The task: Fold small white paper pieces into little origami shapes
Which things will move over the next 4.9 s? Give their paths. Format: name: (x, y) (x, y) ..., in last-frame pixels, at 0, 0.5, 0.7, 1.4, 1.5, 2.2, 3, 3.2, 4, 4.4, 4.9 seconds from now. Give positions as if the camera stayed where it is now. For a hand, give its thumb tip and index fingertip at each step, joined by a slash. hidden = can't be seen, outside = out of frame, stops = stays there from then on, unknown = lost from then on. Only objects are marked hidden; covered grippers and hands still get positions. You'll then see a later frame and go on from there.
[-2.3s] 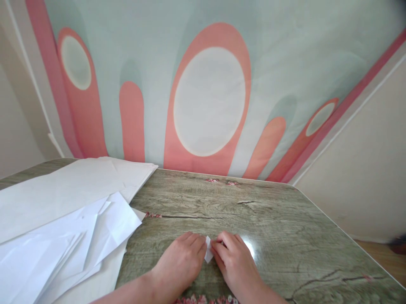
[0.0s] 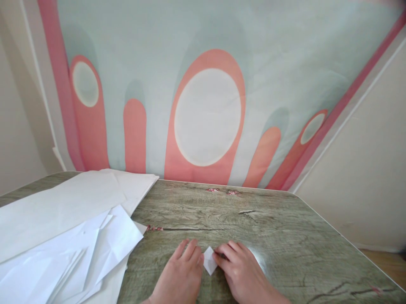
small folded white paper: (210, 260) (209, 260) (209, 260) (209, 258) (210, 258) (214, 256) (217, 253) (217, 254) stops
left hand: (204, 277)/(204, 257) (200, 278)/(200, 263) (197, 271)/(202, 267) (205, 261)/(206, 255) (206, 260)/(207, 260) (212, 257)/(212, 260) (210, 255)/(212, 251) (211, 261)/(214, 255) (209, 263)/(211, 268) (212, 258)/(214, 266) (208, 256)/(217, 255)
right hand: (221, 264)/(214, 263) (224, 266)/(213, 263) (226, 267)/(213, 263) (218, 259)/(216, 257) (218, 258)/(217, 259) (218, 260)/(218, 271) (226, 257)/(221, 261) (227, 255)/(222, 262) (219, 264)/(219, 271) (220, 261)/(220, 270) (220, 254)/(221, 263)

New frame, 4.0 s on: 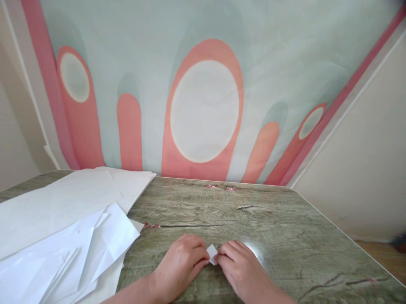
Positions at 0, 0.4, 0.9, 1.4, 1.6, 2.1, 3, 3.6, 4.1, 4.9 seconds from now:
left hand: (207, 260)/(209, 265) (209, 254)/(212, 262) (205, 253)/(214, 251) (209, 254)/(218, 243) (208, 255)/(216, 243) (205, 254)/(214, 244) (211, 254)/(215, 240) (214, 256)/(217, 242) (215, 258)/(217, 249) (212, 261)/(217, 249)
right hand: (216, 261)/(216, 266) (218, 257)/(218, 266) (218, 250)/(219, 259) (216, 251)/(213, 243) (215, 251)/(213, 239) (216, 250)/(212, 241) (219, 251)/(216, 248) (222, 258)/(218, 252) (221, 258)/(219, 255) (222, 260)/(218, 256)

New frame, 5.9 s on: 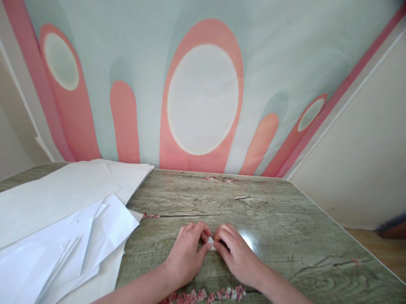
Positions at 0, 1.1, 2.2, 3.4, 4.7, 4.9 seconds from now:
left hand: (206, 245)/(210, 240) (204, 252)/(212, 245) (202, 265)/(208, 248) (204, 262)/(208, 249) stops
right hand: (217, 243)/(217, 249) (216, 243)/(217, 246) (215, 241)/(216, 246) (223, 262)/(210, 245) (226, 256)/(213, 242) (222, 252)/(211, 239)

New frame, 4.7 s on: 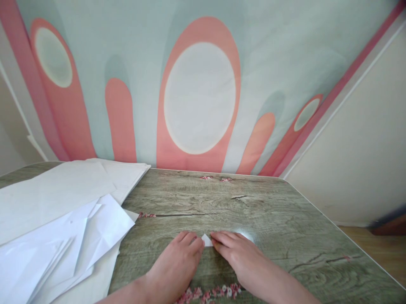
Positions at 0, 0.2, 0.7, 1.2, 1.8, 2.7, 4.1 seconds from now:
left hand: (198, 263)/(204, 250) (198, 262)/(204, 250) (192, 251)/(202, 249) (193, 269)/(201, 249) (189, 254)/(201, 251) (193, 255)/(199, 247) (196, 246)/(198, 249)
right hand: (222, 254)/(209, 241) (218, 251)/(207, 238) (211, 252)/(203, 238) (211, 252)/(203, 239) (216, 257)/(203, 242) (220, 252)/(211, 243) (211, 243)/(208, 247)

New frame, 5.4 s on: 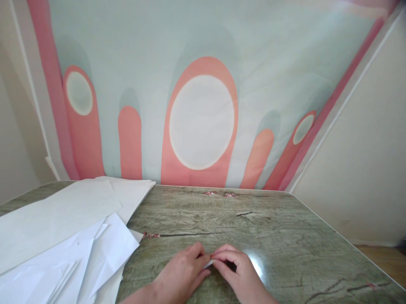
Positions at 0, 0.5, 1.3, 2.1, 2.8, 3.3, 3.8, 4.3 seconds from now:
small folded white paper: (209, 263) (210, 258) (214, 254) (212, 260) (209, 257) (210, 262) stops
left hand: (205, 270)/(209, 272) (214, 259)/(214, 281) (213, 256)/(208, 272) (212, 261)/(213, 267) (216, 268)/(217, 257) (216, 271)/(220, 262) (214, 272)/(217, 269) (212, 271)/(218, 264)
right hand: (214, 261)/(210, 266) (214, 262)/(211, 259) (214, 257)/(214, 264) (214, 263)/(216, 261) (214, 263)/(213, 261) (212, 269)/(205, 264) (213, 269)/(203, 265) (215, 268)/(205, 264)

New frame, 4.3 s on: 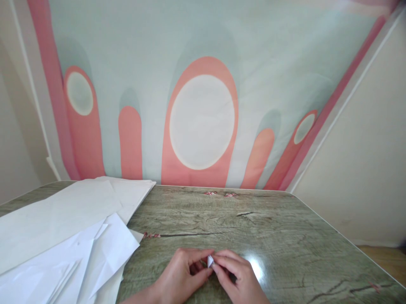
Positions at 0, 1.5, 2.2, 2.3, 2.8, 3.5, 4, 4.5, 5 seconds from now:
left hand: (213, 271)/(219, 264) (207, 266)/(211, 272) (211, 286)/(213, 266) (212, 287)/(212, 267) (204, 295)/(212, 271) (207, 294)/(214, 278) (202, 281)/(213, 277) (204, 281)/(210, 273) (210, 269)/(210, 273)
right hand: (216, 269)/(205, 264) (215, 268)/(210, 265) (215, 276)/(210, 267) (216, 276)/(210, 267) (221, 280)/(212, 265) (218, 273)/(208, 264) (216, 279)/(207, 266) (215, 282)/(208, 267) (214, 276)/(207, 274)

